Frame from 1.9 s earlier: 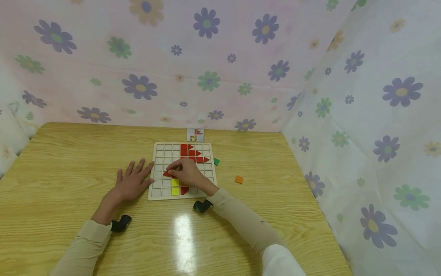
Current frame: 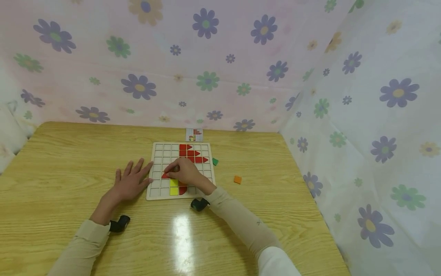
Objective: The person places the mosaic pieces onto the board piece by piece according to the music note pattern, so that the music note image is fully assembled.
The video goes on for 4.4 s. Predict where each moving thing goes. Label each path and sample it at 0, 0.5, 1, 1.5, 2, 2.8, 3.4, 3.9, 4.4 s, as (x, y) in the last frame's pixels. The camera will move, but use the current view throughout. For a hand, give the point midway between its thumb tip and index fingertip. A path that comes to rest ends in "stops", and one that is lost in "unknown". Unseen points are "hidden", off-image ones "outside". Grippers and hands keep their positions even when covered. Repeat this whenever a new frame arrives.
orange square mosaic piece: (237, 179) (237, 179) (237, 179) (237, 179) (237, 179) (238, 180) (223, 180) (185, 185) (168, 183)
right hand: (168, 175) (170, 169) (179, 160) (191, 165) (213, 174) (239, 179) (222, 183) (187, 189) (171, 182)

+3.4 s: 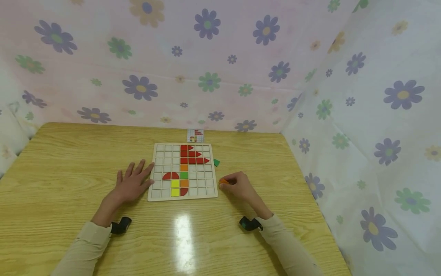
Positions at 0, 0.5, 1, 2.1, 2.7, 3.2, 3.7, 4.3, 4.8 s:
orange square mosaic piece: (224, 182) (186, 186) (169, 184) stops
right hand: (224, 184) (189, 190) (172, 183) (169, 183) (172, 176) (192, 167) (223, 163) (220, 167) (216, 163)

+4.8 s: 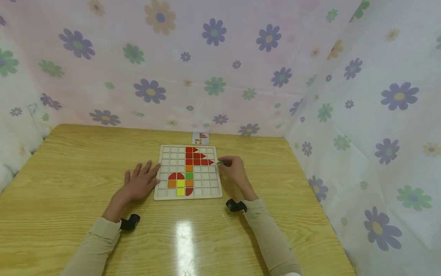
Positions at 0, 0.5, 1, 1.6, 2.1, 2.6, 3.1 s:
green square mosaic piece: (221, 163) (191, 182) (176, 187) (171, 189) stops
right hand: (221, 164) (191, 184) (178, 189) (174, 191) stops

